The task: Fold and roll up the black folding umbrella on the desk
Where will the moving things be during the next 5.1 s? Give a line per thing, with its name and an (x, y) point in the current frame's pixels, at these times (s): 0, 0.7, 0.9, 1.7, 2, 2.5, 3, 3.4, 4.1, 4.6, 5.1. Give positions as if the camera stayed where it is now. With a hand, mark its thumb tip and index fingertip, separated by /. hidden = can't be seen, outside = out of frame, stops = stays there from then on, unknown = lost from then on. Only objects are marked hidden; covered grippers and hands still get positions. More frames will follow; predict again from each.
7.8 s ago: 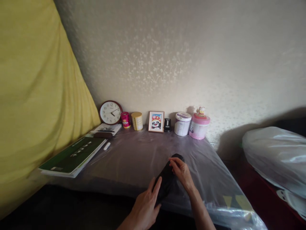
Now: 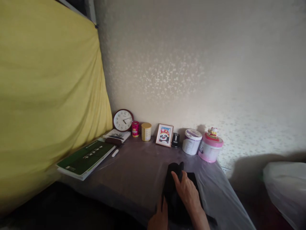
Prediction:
left hand: (163, 225)/(166, 198) (161, 229)/(166, 193) outside/(164, 193) (157, 226)/(158, 202) (165, 215)/(170, 194) (161, 208)/(171, 195) (161, 208)/(170, 195) (160, 207)/(168, 193) (161, 229)/(166, 193) outside/(166, 193) (161, 224)/(164, 197)
right hand: (174, 175)/(178, 172) (181, 173)/(180, 173) (180, 167)/(179, 169) (164, 172)/(161, 176) (163, 176)/(159, 177) (166, 173)/(162, 173) (167, 174)/(163, 177) (176, 164)/(174, 163) (196, 191)/(197, 190) (181, 173)/(181, 178) (166, 171)/(165, 172)

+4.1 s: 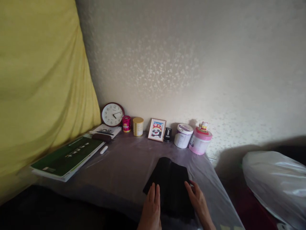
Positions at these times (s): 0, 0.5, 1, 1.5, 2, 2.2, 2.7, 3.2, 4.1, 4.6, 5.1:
left hand: (153, 222)/(158, 186) (154, 223)/(158, 187) (153, 216)/(156, 190) (150, 207)/(151, 192) (151, 203)/(159, 189) (150, 201)/(160, 186) (149, 202)/(159, 185) (152, 220)/(158, 186) stops
right hand: (186, 183)/(187, 181) (173, 167)/(173, 172) (158, 166)/(158, 167) (155, 168)/(152, 170) (152, 180)/(147, 180) (156, 176)/(151, 176) (161, 158)/(159, 157) (184, 173)/(184, 172) (188, 169)/(184, 173) (185, 168)/(182, 175) (176, 161)/(177, 168)

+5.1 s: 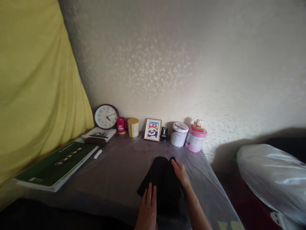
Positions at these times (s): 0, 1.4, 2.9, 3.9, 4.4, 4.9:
left hand: (150, 221)/(156, 188) (149, 211)/(156, 186) (144, 216)/(151, 185) (145, 216)/(150, 185) (145, 217)/(152, 187) (145, 218)/(151, 192)
right hand: (172, 160)/(174, 167) (150, 174)/(145, 174) (168, 176)/(165, 170) (177, 171)/(177, 175) (172, 159)/(169, 165) (158, 157)/(157, 158)

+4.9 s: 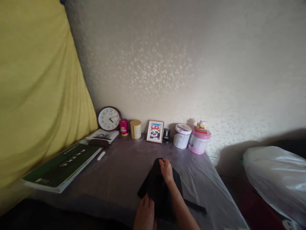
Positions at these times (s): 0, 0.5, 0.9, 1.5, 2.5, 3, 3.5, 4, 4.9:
black folding umbrella: (160, 188) (159, 189) (159, 188) (158, 187) (163, 185) (161, 187) (164, 192) (164, 193) (158, 194)
left hand: (148, 223)/(153, 195) (150, 220)/(154, 199) (148, 210)/(156, 188) (146, 214)/(150, 184) (140, 202)/(145, 187) (148, 212)/(152, 185) (146, 218)/(146, 188) (146, 219)/(148, 188) (145, 215)/(144, 197)
right hand: (160, 159)/(159, 160) (154, 167)/(151, 166) (152, 173)/(149, 175) (169, 174)/(165, 167) unknown

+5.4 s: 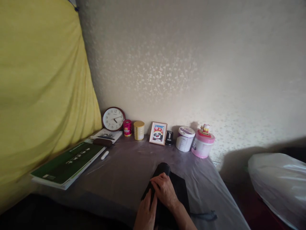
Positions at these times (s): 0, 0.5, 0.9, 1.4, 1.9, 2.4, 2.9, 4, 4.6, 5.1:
left hand: (151, 222)/(156, 194) (148, 213)/(156, 194) (147, 218)/(155, 193) (147, 229)/(155, 193) outside/(156, 193) outside/(155, 198) (146, 222)/(149, 202) (147, 228)/(154, 192) (145, 229)/(153, 192) (148, 227)/(150, 191)
right hand: (154, 181)/(150, 183) (158, 167)/(154, 170) (175, 167)/(173, 166) (186, 187)/(184, 188) (177, 180)/(175, 180) (159, 172)/(160, 170) (155, 176)/(152, 174) (160, 166)/(157, 163) (160, 167)/(157, 165) (185, 181)/(182, 181)

